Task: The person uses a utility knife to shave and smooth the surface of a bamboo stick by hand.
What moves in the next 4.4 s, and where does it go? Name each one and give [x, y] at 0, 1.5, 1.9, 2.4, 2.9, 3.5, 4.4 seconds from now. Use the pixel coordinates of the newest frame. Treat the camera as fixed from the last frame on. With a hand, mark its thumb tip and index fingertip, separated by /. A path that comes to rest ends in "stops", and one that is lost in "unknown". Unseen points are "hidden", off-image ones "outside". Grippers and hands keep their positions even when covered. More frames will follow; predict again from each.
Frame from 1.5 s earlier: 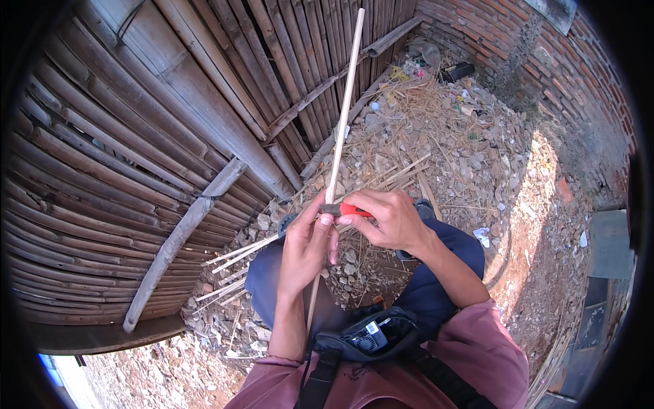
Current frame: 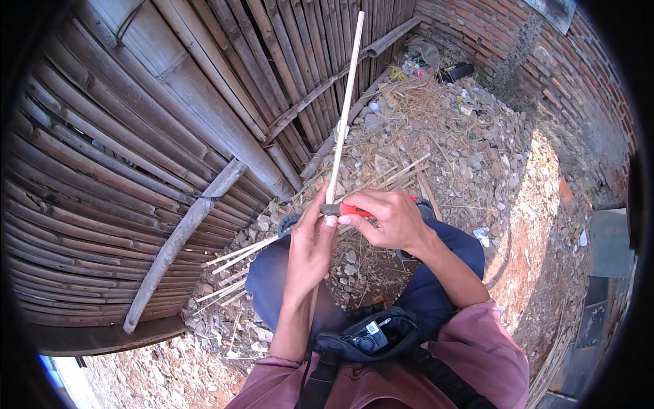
left hand: [335, 217]/[328, 192] [333, 210]/[329, 202] [333, 209]/[328, 202] [329, 207]/[328, 201] [329, 209]/[329, 205] [326, 205]/[327, 206] [329, 205]/[329, 199]

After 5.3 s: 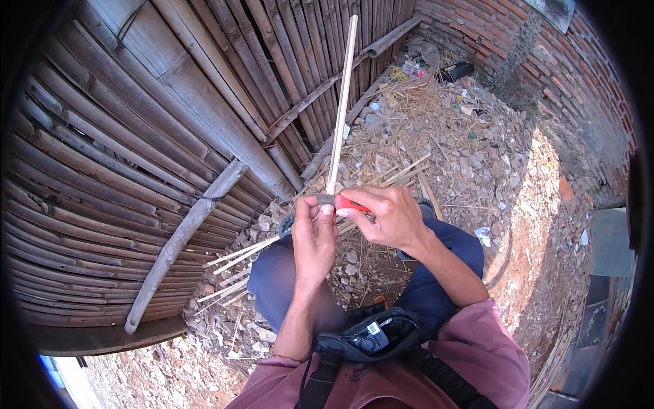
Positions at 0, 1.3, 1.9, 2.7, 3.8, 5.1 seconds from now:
red utility knife: [350, 203] [354, 198] [354, 194] [354, 189] [385, 168] [358, 213]
left hand: [326, 205]/[325, 203] [329, 200]/[329, 204] [330, 195]/[329, 206] [340, 206]/[329, 204] [339, 214]/[346, 214] [354, 218]/[344, 217]
right hand: [346, 213]/[344, 197] [351, 207]/[345, 189] [349, 203]/[347, 186] [350, 195]/[348, 182] [375, 172]/[376, 164] [352, 222]/[355, 210]

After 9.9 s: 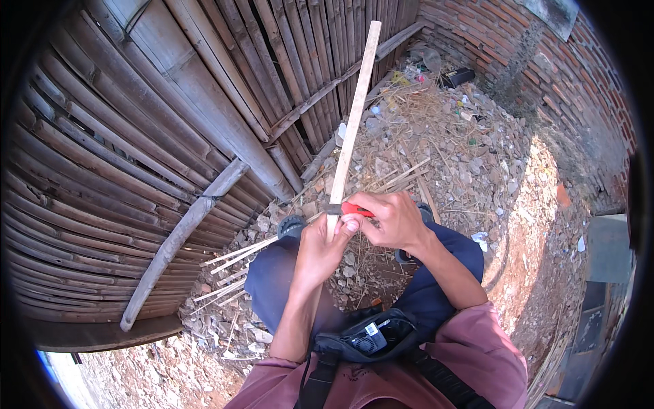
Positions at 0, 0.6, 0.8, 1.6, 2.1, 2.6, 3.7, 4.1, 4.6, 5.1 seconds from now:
red utility knife: [357, 210] [357, 208] [357, 206] [357, 209] [364, 192] [371, 196] [356, 206] [363, 196] [359, 206] [355, 205]
left hand: [356, 220]/[350, 224] [355, 217]/[344, 224] [353, 217]/[344, 224] [353, 217]/[347, 221] [353, 216]/[348, 225] [355, 217]/[343, 222] [346, 212]/[339, 215] [351, 212]/[341, 217] [351, 214]/[341, 214] [345, 211]/[338, 213]
right hand: [352, 219]/[351, 208] [357, 218]/[354, 206] [354, 214]/[356, 203] [355, 218]/[354, 207] [354, 199]/[359, 192] [363, 202]/[366, 191] [352, 213]/[351, 202] [356, 203]/[358, 191] [352, 213]/[352, 204] [351, 211]/[351, 201]

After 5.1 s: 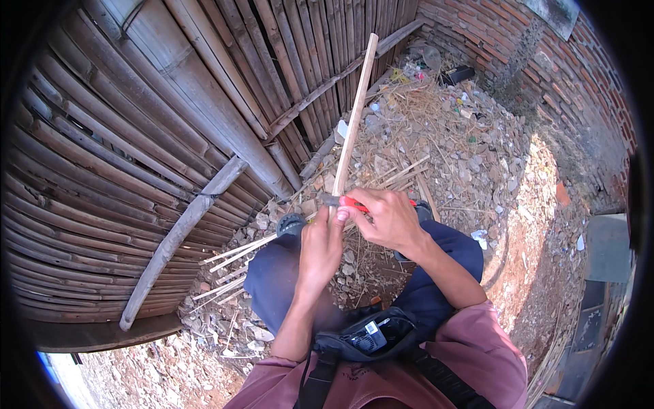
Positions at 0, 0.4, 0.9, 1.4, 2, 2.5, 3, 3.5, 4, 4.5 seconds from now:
red utility knife: [355, 203] [357, 202] [357, 203] [355, 203] [357, 199] [356, 197] [354, 194] [433, 122] [379, 186] [357, 206]
right hand: [351, 210]/[350, 199] [351, 206]/[356, 200] [353, 208]/[353, 199] [347, 206]/[355, 202] [351, 203]/[357, 195] [350, 203]/[352, 193] [345, 199]/[348, 190] [430, 122]/[423, 126] [365, 193]/[371, 187] [351, 216]/[353, 204]

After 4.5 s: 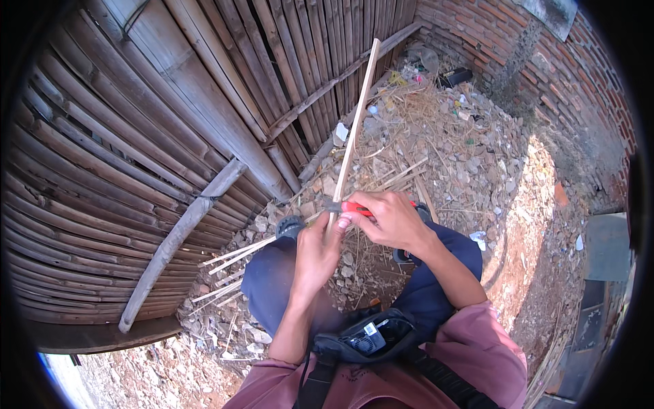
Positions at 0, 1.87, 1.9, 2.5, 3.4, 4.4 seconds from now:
flat bamboo stick: [338, 190] [342, 191] [342, 191] [340, 188] [353, 202] [353, 188]
red utility knife: [356, 208] [364, 188] [364, 187] [365, 180] [413, 112] [410, 135]
left hand: [345, 219]/[339, 219] [345, 212]/[338, 204] [346, 212]/[339, 205] [342, 212]/[336, 204] [345, 236]/[342, 230] [355, 201]/[361, 219]
right hand: [350, 217]/[352, 206] [355, 194]/[363, 189] [356, 192]/[364, 188] [355, 183]/[363, 177] [402, 105]/[403, 108] [404, 143]/[401, 143]

